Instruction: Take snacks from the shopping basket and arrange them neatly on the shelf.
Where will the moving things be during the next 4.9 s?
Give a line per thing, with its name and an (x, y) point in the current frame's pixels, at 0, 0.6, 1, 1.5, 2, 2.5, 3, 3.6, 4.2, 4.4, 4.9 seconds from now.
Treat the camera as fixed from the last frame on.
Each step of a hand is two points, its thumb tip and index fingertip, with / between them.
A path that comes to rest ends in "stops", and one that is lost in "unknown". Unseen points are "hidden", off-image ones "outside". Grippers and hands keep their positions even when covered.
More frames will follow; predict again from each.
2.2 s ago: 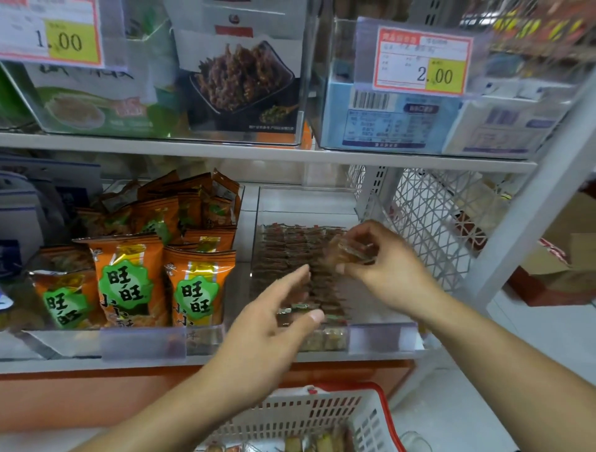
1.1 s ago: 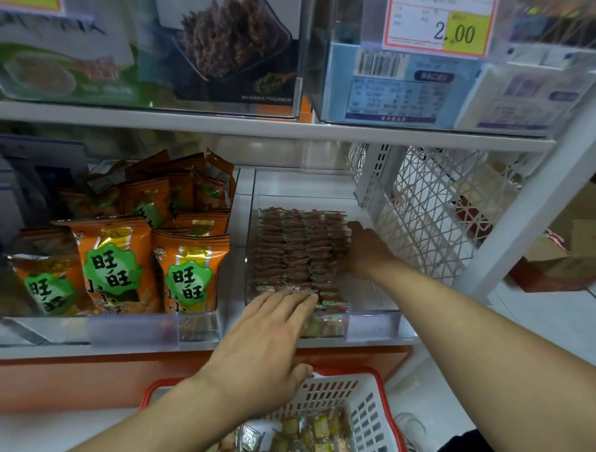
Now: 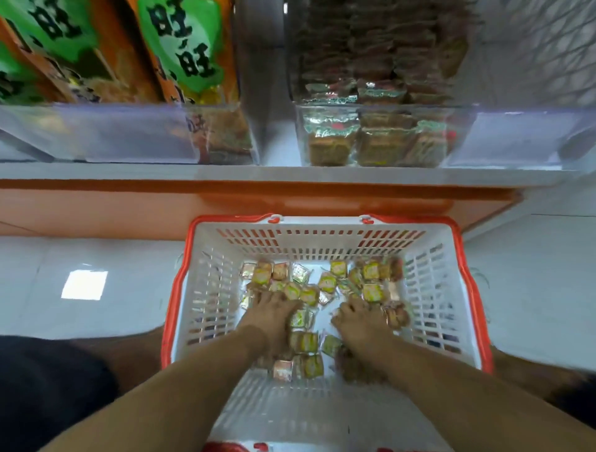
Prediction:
small stack of yellow-label wrapped biscuits: hidden hidden hidden (337, 299) (428, 145) outside outside outside outside outside outside
handful of yellow-label wrapped biscuits: hidden (306, 340) (309, 331) (313, 318) (342, 213) (385, 69) (369, 67) (348, 57) (333, 56) (337, 55) (331, 49)
left hand: (291, 346)/(300, 302) (313, 352)/(306, 333) (313, 351)/(312, 330) (320, 311)/(320, 311) (375, 173)/(417, 167) (460, 59)/(459, 38) (426, 21)/(429, 46) outside (362, 18)/(360, 37) (362, 18)/(362, 27) (366, 20)/(372, 6)
right hand: (350, 329)/(338, 314) (362, 355)/(345, 341) (357, 346)/(352, 342) (332, 301)/(331, 278) (420, 116)/(384, 96) outside outside outside outside outside outside

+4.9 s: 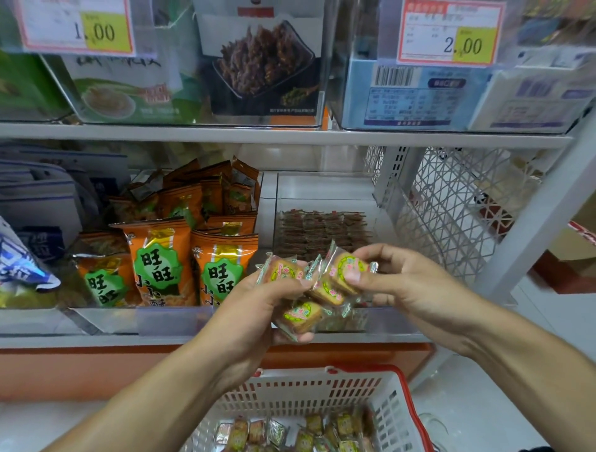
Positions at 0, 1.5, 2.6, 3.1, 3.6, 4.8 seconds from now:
small stack of yellow-label wrapped biscuits: (347, 271) (346, 277) (337, 271) (388, 243) (373, 256) hidden
handful of yellow-label wrapped biscuits: (294, 293) (279, 287) (277, 283) (299, 299) (305, 304) (310, 317)
left hand: (308, 285)/(311, 274) (303, 270)/(297, 269) (299, 269)/(293, 266) (326, 288)/(315, 289) (332, 294)/(319, 289) (334, 323)/(328, 296)
right hand: (348, 281)/(345, 264) (343, 291)/(326, 275) (336, 275)/(310, 265) (390, 262)/(380, 230) (373, 277)/(369, 253) (335, 275)/(333, 258)

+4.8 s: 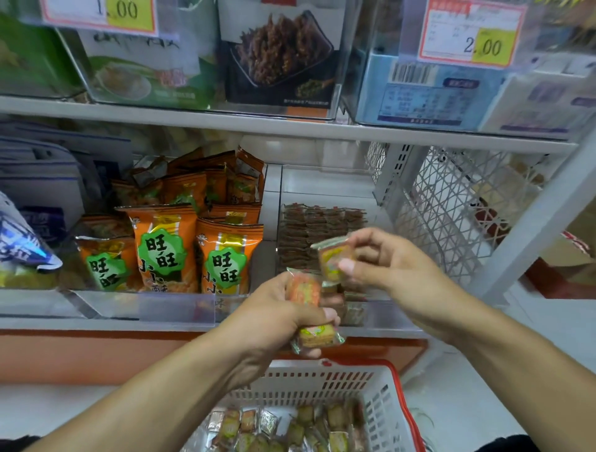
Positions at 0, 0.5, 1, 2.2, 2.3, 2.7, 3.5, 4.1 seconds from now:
handful of yellow-label wrapped biscuits: (312, 308) (327, 315) (324, 287) (334, 269) (334, 268) (335, 300) (335, 298) (395, 262)
left hand: (336, 314)/(330, 288) (335, 327)/(336, 312) (312, 300)/(319, 277) (328, 269)/(338, 258) (338, 283)/(338, 261) (328, 271)/(335, 291) (321, 280)/(322, 269) (351, 322)/(355, 268)
right hand: (339, 268)/(338, 251) (340, 315)/(324, 291) (336, 298)/(328, 286) (353, 262)/(328, 277) (350, 265)/(331, 276) (350, 313)/(330, 262) (351, 317)/(337, 270) (389, 276)/(386, 247)

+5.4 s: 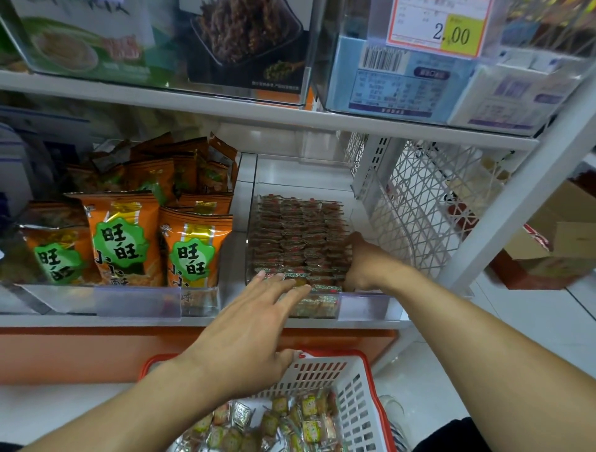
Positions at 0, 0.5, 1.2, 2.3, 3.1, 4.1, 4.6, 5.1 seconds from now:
small stack of yellow-label wrapped biscuits: hidden hidden hidden hidden (292, 445) (319, 342) (333, 301) (322, 284)
handful of yellow-label wrapped biscuits: hidden hidden outside outside (241, 449) (270, 334) (269, 308) (265, 304)
left hand: (308, 342)/(316, 267) (309, 344)/(317, 270) outside outside (251, 442)/(243, 437) (296, 325)/(306, 318) (281, 326)/(285, 312) (290, 318)/(292, 310)
right hand: (344, 283)/(346, 243) (340, 284)/(336, 240) outside outside (306, 435)/(305, 434) (306, 321)/(293, 320) (348, 328)/(322, 283) (330, 284)/(304, 281)

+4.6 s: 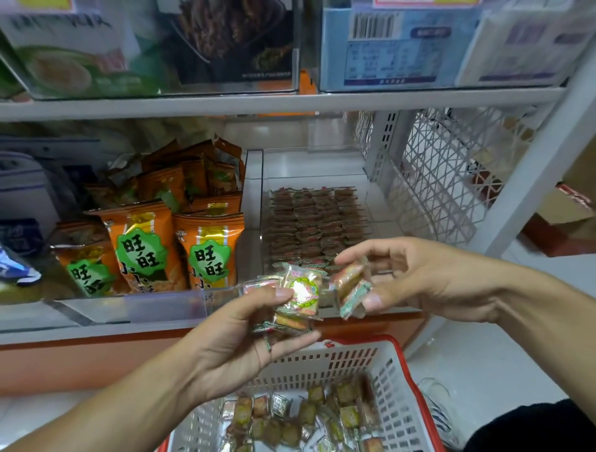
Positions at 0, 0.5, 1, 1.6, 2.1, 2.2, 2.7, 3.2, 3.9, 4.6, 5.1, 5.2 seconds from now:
small stack of yellow-label wrapped biscuits: (351, 287) (338, 272) (341, 266) (341, 292) (376, 241) (398, 226) (380, 262) (375, 263) hidden hidden hidden hidden
handful of yellow-label wrapped biscuits: (287, 300) (283, 297) (290, 301) (289, 302) (296, 289) (294, 283) (297, 278) (292, 279) (265, 276) (290, 255) (304, 243) (303, 245)
small stack of yellow-label wrapped biscuits: hidden hidden hidden hidden hidden hidden hidden hidden (313, 270) (372, 198) hidden hidden
left hand: (300, 318)/(304, 303) (308, 309)/(311, 301) (317, 320)/(321, 310) (316, 318)/(320, 305) (316, 302)/(313, 295) (313, 295)/(310, 289) (315, 283)/(314, 278) (311, 283)/(312, 279) (280, 265)/(308, 257) (314, 243)/(314, 238) (328, 238)/(324, 229) (329, 242)/(324, 233)
right hand: (369, 313)/(338, 271) (345, 271)/(321, 271) (344, 264)/(329, 259) (350, 307)/(325, 265) (379, 262)/(366, 229) (390, 245)/(385, 210) (386, 263)/(366, 257) (390, 264)/(378, 268) (319, 270)/(301, 255) (362, 207)/(364, 197) (362, 197)/(366, 199) (362, 194)/(365, 185)

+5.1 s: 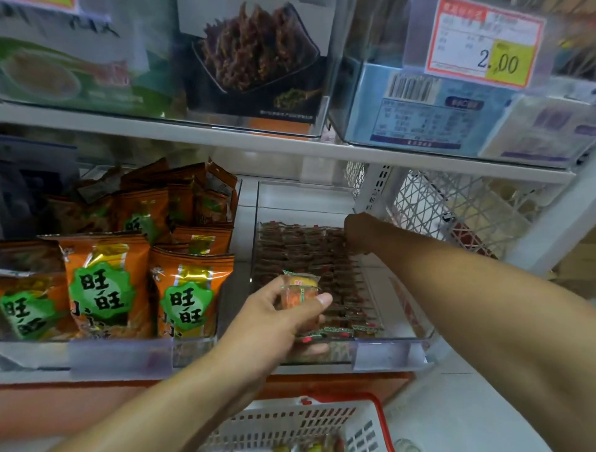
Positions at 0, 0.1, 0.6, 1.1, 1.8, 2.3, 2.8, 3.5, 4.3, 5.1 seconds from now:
handful of yellow-label wrapped biscuits: (300, 296) (298, 298) (298, 300) (292, 336) (300, 333) (354, 326) (319, 323) (358, 244) (353, 242) hidden
left hand: (329, 294)/(324, 283) (328, 299)/(323, 287) (331, 302)/(322, 284) (291, 288)/(331, 316) (279, 312)/(328, 315) (286, 328)/(307, 297) (288, 299)/(306, 276) (333, 380)/(330, 295) (332, 382)/(334, 298) (330, 386)/(332, 300)
right hand: (354, 241)/(359, 244) (355, 238)/(357, 229) (351, 235)/(345, 225) (296, 356)/(300, 312) (313, 342)/(305, 289) (361, 350)/(344, 308) (332, 340)/(305, 311) (371, 253)/(366, 241) (358, 260)/(361, 243) (359, 256)/(356, 231)

